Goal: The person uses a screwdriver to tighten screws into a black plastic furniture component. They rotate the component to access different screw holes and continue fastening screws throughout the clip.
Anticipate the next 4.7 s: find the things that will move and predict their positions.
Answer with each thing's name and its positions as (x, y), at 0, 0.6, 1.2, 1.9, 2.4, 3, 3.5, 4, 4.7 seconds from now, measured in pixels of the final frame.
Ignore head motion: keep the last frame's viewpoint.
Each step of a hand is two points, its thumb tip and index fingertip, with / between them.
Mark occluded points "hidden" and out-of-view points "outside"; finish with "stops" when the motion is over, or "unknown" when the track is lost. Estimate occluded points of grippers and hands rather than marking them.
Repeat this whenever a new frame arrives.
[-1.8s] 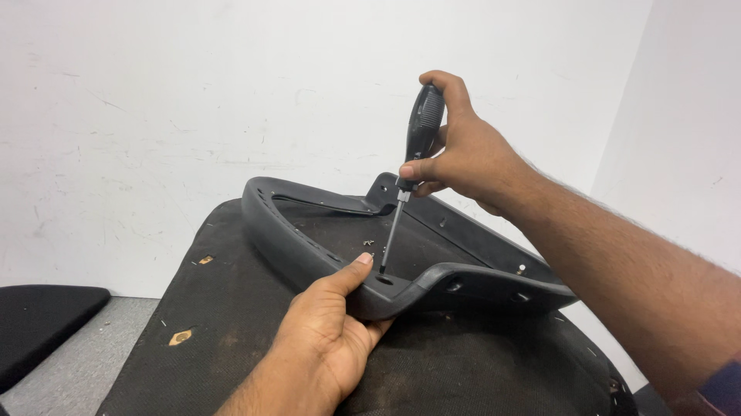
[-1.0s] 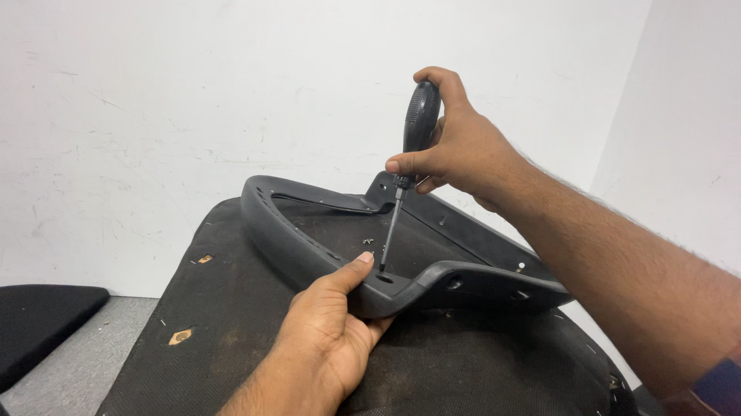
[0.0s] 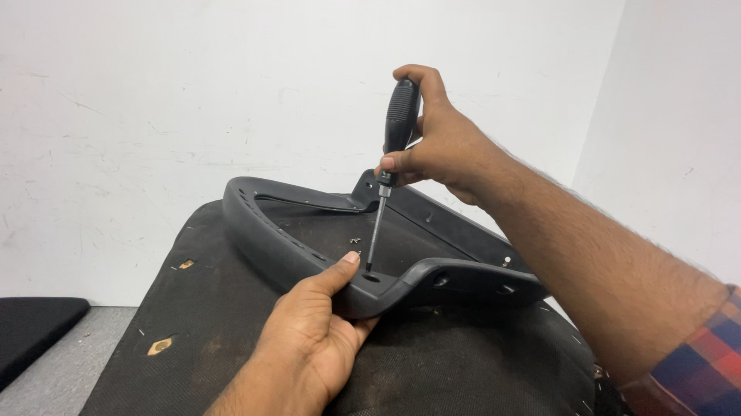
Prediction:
right hand: (385, 159)/(409, 68) (395, 157)/(423, 78) (380, 168)/(423, 73) (397, 159)/(425, 83) (391, 161)/(424, 70) (395, 160)/(427, 71) (396, 162)/(428, 70) (389, 169)/(434, 79) (389, 161)/(429, 73)

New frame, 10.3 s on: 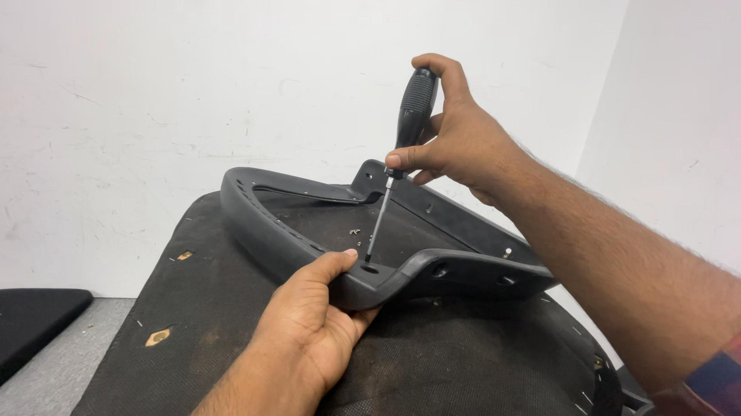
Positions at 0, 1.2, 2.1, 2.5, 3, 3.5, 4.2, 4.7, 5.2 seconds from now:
black-handled screwdriver: (404, 148) (405, 149) (444, 200) (428, 206) (435, 195) (363, 206) (364, 201) (400, 221) (399, 226)
black plastic armrest frame: (393, 281) (391, 281) (367, 240) (358, 238) (352, 245) (340, 252) (338, 252) (325, 246) (322, 246)
left hand: (347, 253)/(343, 275) (343, 253)/(338, 277) (322, 228)/(332, 235) (358, 239)/(342, 263) (384, 229)/(381, 270) (372, 236)/(357, 282) (366, 234)/(357, 276) (366, 238)/(365, 272) (359, 240)/(356, 271)
right hand: (394, 160)/(428, 58) (397, 157)/(437, 68) (435, 220)/(423, 166) (419, 226)/(418, 172) (427, 210)/(433, 158) (364, 232)/(366, 205) (371, 231)/(368, 192) (394, 247)/(400, 213) (393, 259)/(395, 240)

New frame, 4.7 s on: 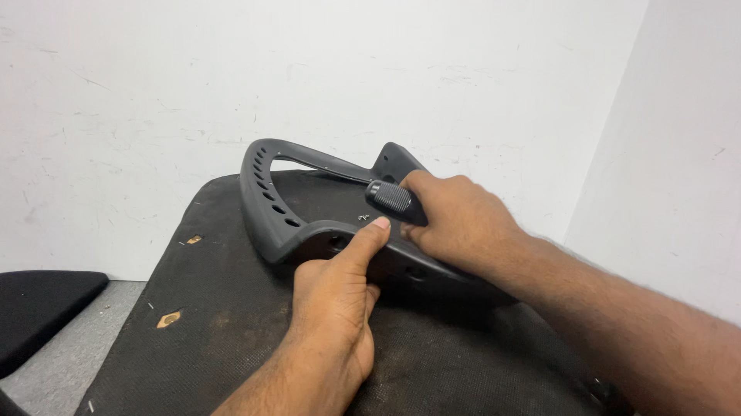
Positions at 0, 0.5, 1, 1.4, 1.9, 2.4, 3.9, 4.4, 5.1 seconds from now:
black-handled screwdriver: (408, 209) (407, 214) (411, 225) (411, 232) (412, 234) (399, 239) (403, 240) (411, 242) (402, 244)
left hand: (375, 225)/(371, 259) (367, 226)/(363, 258) (362, 227)/(360, 261) (363, 221)/(365, 249) (397, 242)/(327, 263) (390, 244)/(320, 270) (394, 247)/(321, 282) (390, 246)/(323, 264) (390, 247)/(333, 269)
right hand: (402, 235)/(408, 201) (401, 247)/(403, 228) (402, 258)/(408, 241) (405, 263)/(409, 246) (417, 263)/(407, 252) (408, 262)/(403, 249) (410, 268)/(404, 262) (422, 266)/(406, 257) (411, 268)/(409, 266)

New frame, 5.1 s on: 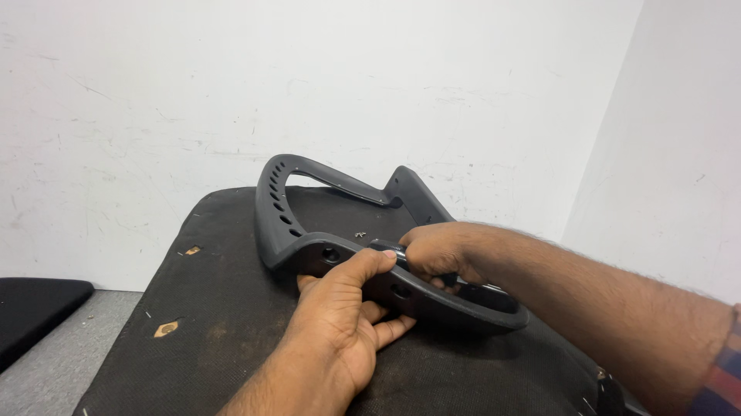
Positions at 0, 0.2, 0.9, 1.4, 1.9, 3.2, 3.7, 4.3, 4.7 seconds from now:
black-handled screwdriver: (401, 257) (396, 257) (406, 236) (465, 144) (442, 153) (431, 166) (427, 156) (432, 162) (426, 160)
left hand: (391, 260)/(332, 280) (390, 262)/(327, 293) (389, 254)/(342, 278) (387, 257)/(346, 276) (384, 259)/(351, 278) (385, 259)/(345, 280) (381, 256)/(342, 278) (386, 259)/(338, 276) (385, 256)/(338, 273)
right hand: (410, 281)/(407, 279) (403, 283)/(402, 285) (398, 268)/(399, 242) (449, 145)/(477, 55) (424, 156)/(467, 45) (416, 177)/(453, 66) (426, 161)/(455, 61) (423, 161)/(456, 75) (412, 163)/(448, 64)

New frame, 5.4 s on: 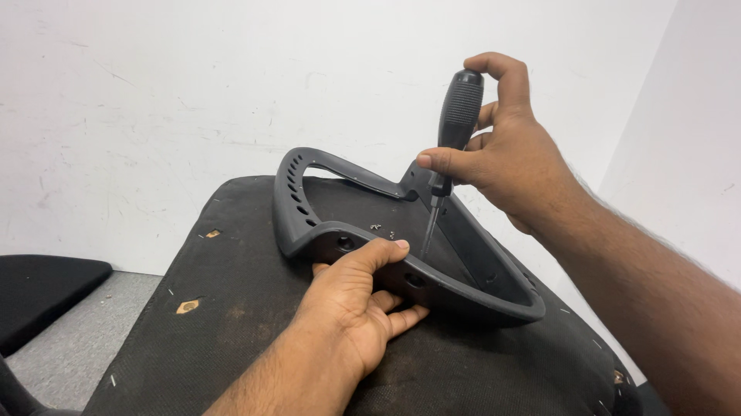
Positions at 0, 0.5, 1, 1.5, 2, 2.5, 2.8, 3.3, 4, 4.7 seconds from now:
black-handled screwdriver: (448, 156) (449, 161) (451, 160) (453, 158) (456, 160) (457, 161) (457, 162) (466, 164) stops
left hand: (403, 254)/(337, 273) (402, 258)/(337, 279) (405, 252)/(333, 277) (400, 253)/(349, 278) (401, 252)/(359, 274) (401, 254)/(344, 277) (403, 256)/(347, 275) (402, 254)/(352, 272) (403, 253)/(340, 271) (404, 253)/(326, 282)
right hand: (432, 163)/(484, 70) (434, 177)/(493, 80) (437, 176)/(485, 71) (442, 167)/(491, 76) (451, 169)/(496, 76) (449, 170)/(495, 71) (450, 172)/(494, 69) (454, 163)/(500, 63) (447, 164)/(495, 83) (444, 168)/(489, 89)

